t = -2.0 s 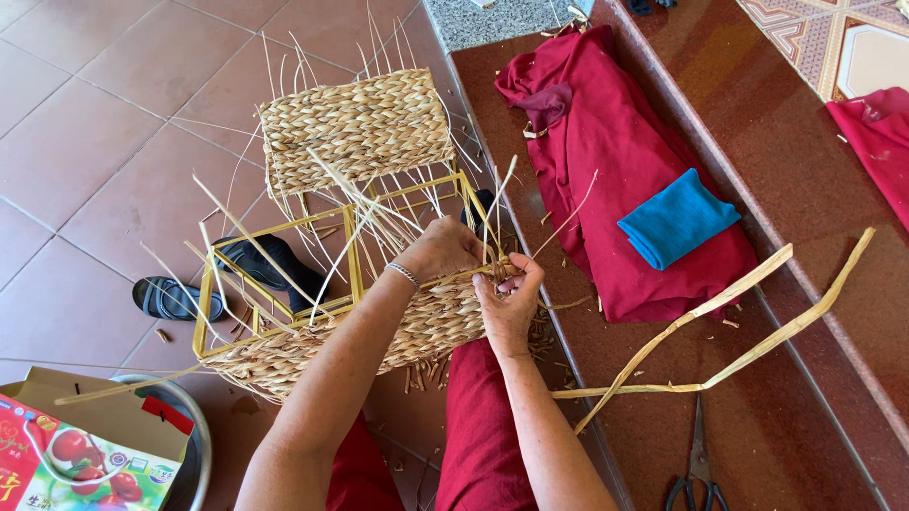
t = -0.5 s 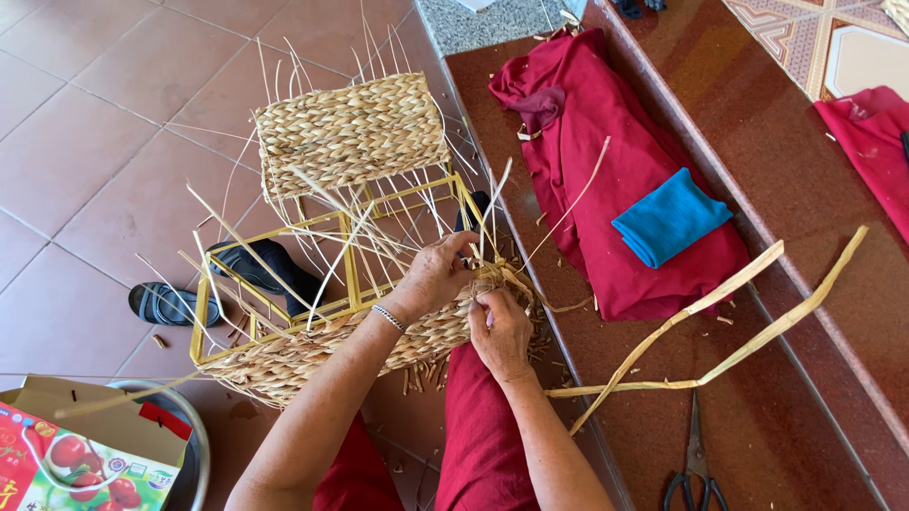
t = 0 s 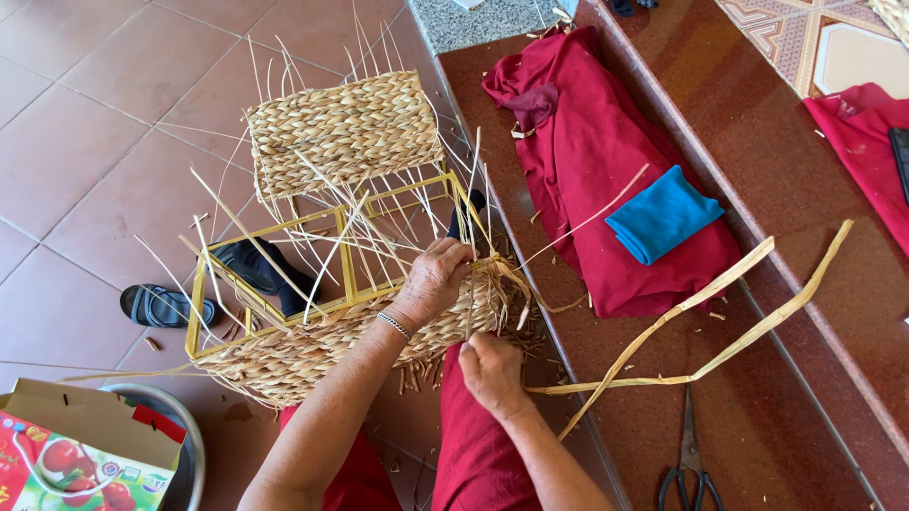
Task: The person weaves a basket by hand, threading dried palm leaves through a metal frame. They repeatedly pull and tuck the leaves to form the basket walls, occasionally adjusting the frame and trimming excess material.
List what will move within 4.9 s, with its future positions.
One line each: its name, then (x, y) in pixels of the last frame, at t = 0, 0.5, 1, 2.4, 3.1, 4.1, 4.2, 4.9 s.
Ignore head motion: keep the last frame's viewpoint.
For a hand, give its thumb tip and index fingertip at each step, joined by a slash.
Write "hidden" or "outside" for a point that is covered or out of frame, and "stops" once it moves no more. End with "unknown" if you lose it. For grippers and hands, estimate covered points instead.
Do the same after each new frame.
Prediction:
left hand: (466, 266)/(469, 257) (469, 268)/(469, 263) (470, 261)/(476, 251) (494, 230)/(484, 236) (465, 197)/(470, 191) (466, 262)/(468, 251) (466, 263)/(469, 252) (455, 258)/(466, 252)
right hand: (472, 340)/(475, 358) (473, 365)/(480, 381) (512, 293)/(497, 304) (482, 267)/(487, 260) (476, 278)/(486, 264) (484, 293)/(470, 274) (485, 293)/(469, 274) (488, 301)/(469, 276)

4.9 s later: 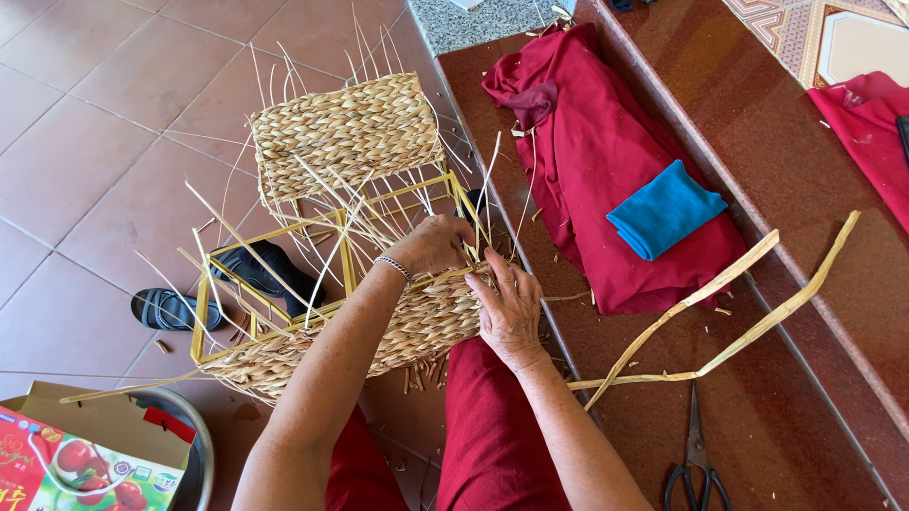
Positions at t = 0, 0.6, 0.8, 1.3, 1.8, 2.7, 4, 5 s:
left hand: (457, 256)/(468, 250) (456, 248)/(466, 248) (464, 256)/(471, 243) (466, 257)/(470, 252) (456, 271)/(459, 234) (463, 273)/(458, 256) (434, 226)/(446, 220) (463, 256)/(465, 250)
right hand: (490, 298)/(470, 274) (478, 289)/(477, 279) (463, 283)/(480, 276) (460, 286)/(479, 278) (488, 290)/(492, 293) (463, 346)/(471, 348) (485, 292)/(470, 269) (487, 300)/(469, 270)

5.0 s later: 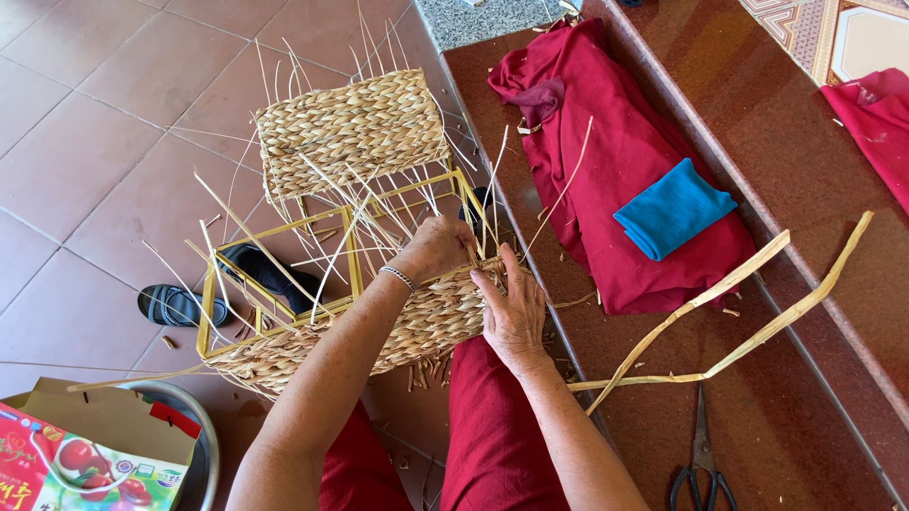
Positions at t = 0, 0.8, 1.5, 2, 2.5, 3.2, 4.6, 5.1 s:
left hand: (469, 255)/(471, 249) (466, 260)/(471, 252) (470, 264)/(466, 260) (459, 280)/(472, 265) (461, 247)/(458, 230) (454, 238)/(461, 236) (466, 251)/(469, 248) (468, 250)/(459, 257)
right hand: (492, 299)/(474, 269) (462, 282)/(482, 274) (478, 323)/(487, 325) (470, 333)/(478, 332) (489, 278)/(499, 256) (488, 298)/(473, 269) stops

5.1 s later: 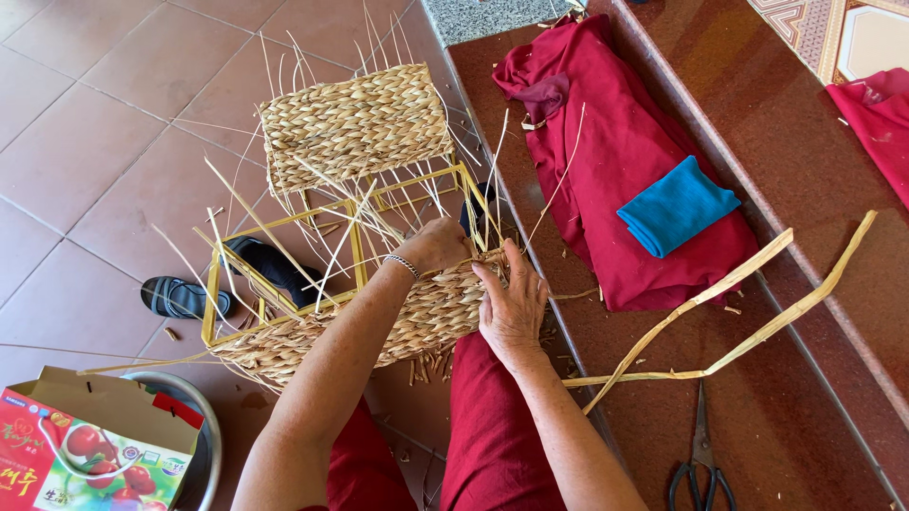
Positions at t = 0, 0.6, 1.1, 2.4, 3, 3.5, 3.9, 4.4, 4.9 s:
left hand: (470, 245)/(461, 252) (470, 256)/(472, 244) (453, 269)/(469, 263) (455, 238)/(473, 233) (469, 250)/(473, 246) stops
right hand: (492, 294)/(479, 268) (466, 273)/(478, 274) (467, 310)/(475, 316) (489, 288)/(472, 265) (490, 294)/(470, 267) (488, 295)/(473, 269) (489, 293)/(474, 268) (489, 292)/(475, 266) (474, 289)/(485, 271)

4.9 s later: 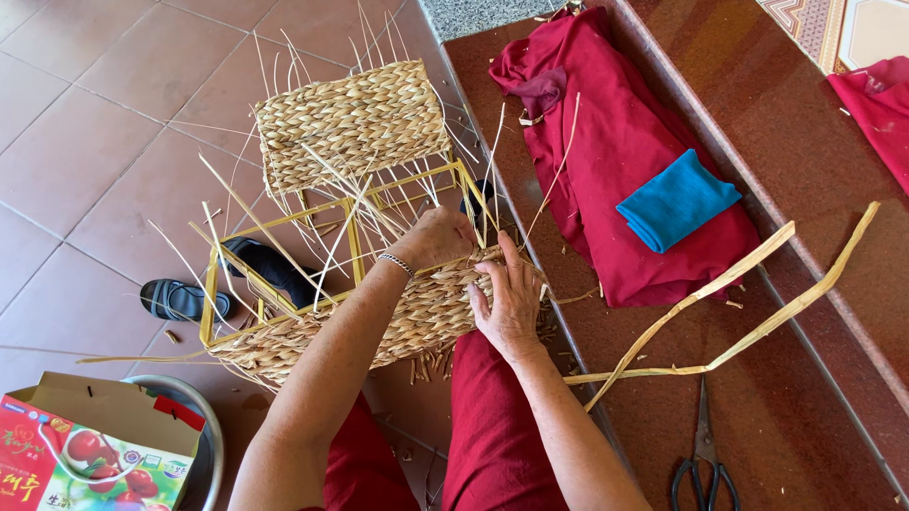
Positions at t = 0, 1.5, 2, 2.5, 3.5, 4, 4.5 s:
woven basket on yellow metal frame: (354, 281) (357, 283) (359, 284) (351, 290) (348, 295) (341, 294) (338, 299)
left hand: (468, 247)/(471, 245) (306, 359)/(299, 350) (208, 348)/(228, 344) (200, 363)/(217, 356) (396, 370)/(400, 360) (484, 280)/(489, 281) (480, 282)/(484, 289)
right hand: (473, 285)/(484, 268) (533, 254)/(539, 247) (521, 256)/(529, 252) (555, 283)/(553, 283) (530, 288)/(526, 279) (506, 338)/(501, 335) (523, 326)/(520, 312)

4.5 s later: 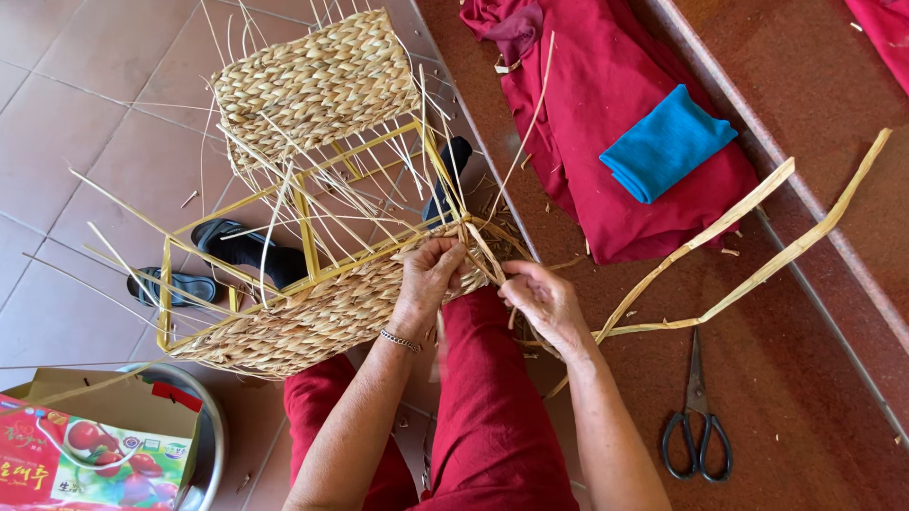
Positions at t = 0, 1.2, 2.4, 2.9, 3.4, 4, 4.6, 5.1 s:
curved dried palm leaf strip: (668, 261) (668, 261) (668, 261) (668, 261) (668, 261) (668, 261) (668, 261) (649, 300)
long bent dried palm leaf strip: (736, 294) (736, 294) (736, 294) (736, 294) (736, 294) (736, 294) (759, 331) (667, 312)
left hand: (459, 244)/(466, 251) (516, 307)/(507, 290) (410, 280)/(398, 233) (401, 299)/(404, 286) (388, 375)/(392, 364) (382, 398)/(387, 387) (377, 403)/(381, 393) (393, 399)/(396, 389)
right hand: (508, 287)/(504, 272) (479, 260)/(494, 228) (491, 194)/(486, 199) (504, 195)/(501, 188) (694, 305)/(691, 302) (579, 342)/(601, 349) (755, 285)/(800, 290) (613, 308)/(634, 319)

